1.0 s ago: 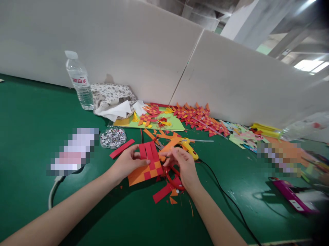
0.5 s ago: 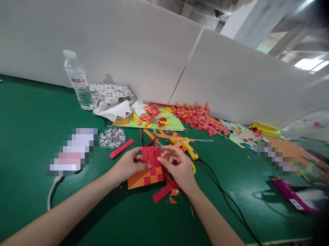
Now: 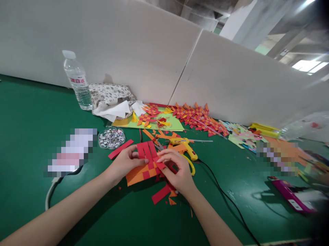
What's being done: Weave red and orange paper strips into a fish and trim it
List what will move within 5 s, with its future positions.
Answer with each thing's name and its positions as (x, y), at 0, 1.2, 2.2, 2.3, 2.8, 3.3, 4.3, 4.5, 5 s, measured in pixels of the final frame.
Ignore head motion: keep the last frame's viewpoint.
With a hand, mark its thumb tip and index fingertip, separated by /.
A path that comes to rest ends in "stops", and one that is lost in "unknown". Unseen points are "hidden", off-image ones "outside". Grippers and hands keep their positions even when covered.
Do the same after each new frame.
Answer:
red and orange woven paper strips: (147, 165) (147, 163) (149, 169) (149, 170) (151, 168) (152, 168) (155, 170) (155, 171) (151, 170)
left hand: (153, 161)/(149, 151) (152, 156)/(148, 145) (156, 167)/(154, 152) (156, 167)/(154, 153) (152, 160)/(146, 149) (152, 161)/(148, 155) (153, 164)/(155, 164) (153, 164)/(153, 163) (152, 161)/(147, 154)
right hand: (161, 164)/(158, 164) (159, 159)/(163, 151) (157, 162)/(165, 158) (155, 165)/(162, 154) (157, 162)/(163, 150) (156, 164)/(158, 151) stops

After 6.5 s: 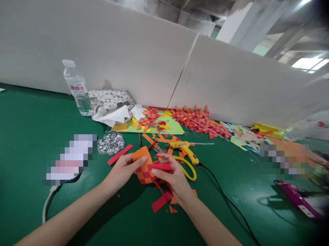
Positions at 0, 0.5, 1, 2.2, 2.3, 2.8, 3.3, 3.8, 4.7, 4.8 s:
red and orange woven paper strips: (148, 168) (142, 163) (144, 161) (150, 168) (151, 171) (153, 176) (155, 177) (155, 178) (152, 170) (152, 171)
left hand: (148, 157)/(150, 160) (141, 150)/(143, 150) (145, 156)/(144, 149) (148, 160)/(148, 153) (150, 163)/(151, 154) (149, 163)/(152, 160) (151, 163)/(154, 168) (151, 164)/(153, 167) (154, 164)/(152, 164) (154, 165)/(152, 164)
right hand: (154, 170)/(159, 155) (153, 176)/(157, 152) (156, 165)/(163, 153) (157, 164)/(163, 159) (156, 165)/(163, 159) (157, 164)/(164, 151) (155, 163)/(162, 151) (157, 160)/(162, 149) (161, 162)/(167, 149) (162, 165)/(166, 149)

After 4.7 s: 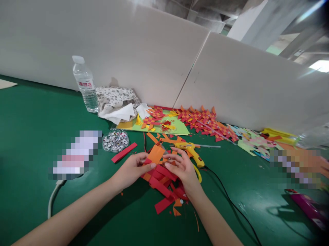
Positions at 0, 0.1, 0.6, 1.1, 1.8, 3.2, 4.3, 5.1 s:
left hand: (159, 165)/(156, 165) (159, 165)/(156, 165) (160, 168)/(157, 168) (159, 169)/(154, 169) (160, 168)/(159, 166) (159, 166)/(159, 159) (159, 164)/(161, 160) (163, 172)/(163, 168)
right hand: (166, 163)/(172, 149) (167, 166)/(171, 150) (181, 180)/(169, 153) (175, 178)/(169, 160) (171, 168)/(170, 158) (166, 164)/(169, 158) (168, 162)/(173, 153) (165, 162)/(170, 155)

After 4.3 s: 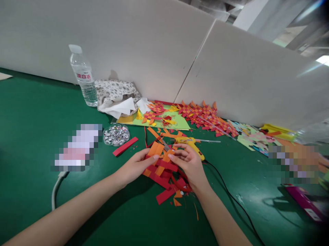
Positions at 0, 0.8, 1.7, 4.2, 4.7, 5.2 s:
red and orange woven paper strips: (159, 166) (158, 170) (154, 164) (151, 163) (151, 164) (146, 158)
left hand: (161, 157)/(162, 154) (164, 165)/(165, 161) (160, 156)/(159, 154) (157, 152)/(156, 152) stops
right hand: (169, 156)/(174, 147) (166, 156)/(171, 148) (163, 159)/(164, 158) unknown

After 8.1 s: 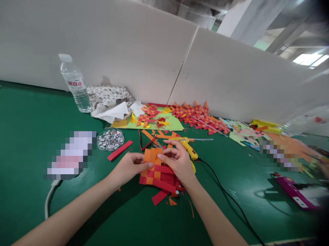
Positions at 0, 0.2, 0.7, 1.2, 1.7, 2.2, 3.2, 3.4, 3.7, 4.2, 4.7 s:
red and orange woven paper strips: (154, 171) (153, 171) (149, 165) (148, 161) (151, 153) (147, 165) (145, 170) (146, 171) stops
left hand: (156, 166)/(153, 166) (156, 167)/(157, 161) (152, 157)/(153, 154) (150, 153)/(148, 155) (148, 151)/(145, 150) (152, 160)/(152, 156) (151, 154)/(149, 157) (151, 155)/(149, 157) (151, 155)/(148, 157) (151, 156)/(148, 157) (150, 154)/(145, 152)
right hand: (158, 155)/(165, 142) (157, 156)/(163, 143) (154, 161)/(159, 144) (158, 157)/(163, 142) (170, 146)/(167, 139) (155, 161)/(159, 152) (156, 163)/(156, 160) (154, 163)/(156, 157) (152, 160)/(153, 152) (152, 159)/(154, 161) (152, 161)/(154, 165)

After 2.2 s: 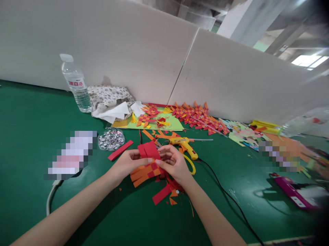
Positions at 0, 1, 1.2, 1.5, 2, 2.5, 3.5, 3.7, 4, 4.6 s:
red and orange woven paper strips: (148, 165) (146, 170) (147, 171) (147, 172) (148, 173) (149, 172) (154, 169) (154, 171) (157, 171) (158, 170)
left hand: (153, 160)/(153, 156) (152, 154)/(150, 157) (152, 155)/(150, 157) (152, 155)/(149, 157) (152, 156)/(148, 157) (151, 154)/(146, 152) (153, 160)/(149, 148) (152, 161)/(149, 147) (154, 163)/(151, 161) (153, 165)/(151, 159)
right hand: (156, 161)/(159, 152) (156, 163)/(157, 160) (155, 163)/(157, 157) (153, 161)/(154, 152) (153, 159)/(154, 161) (153, 161)/(155, 165) (154, 158)/(152, 157) (153, 160)/(151, 157) (154, 159)/(165, 167) (155, 159)/(168, 166)

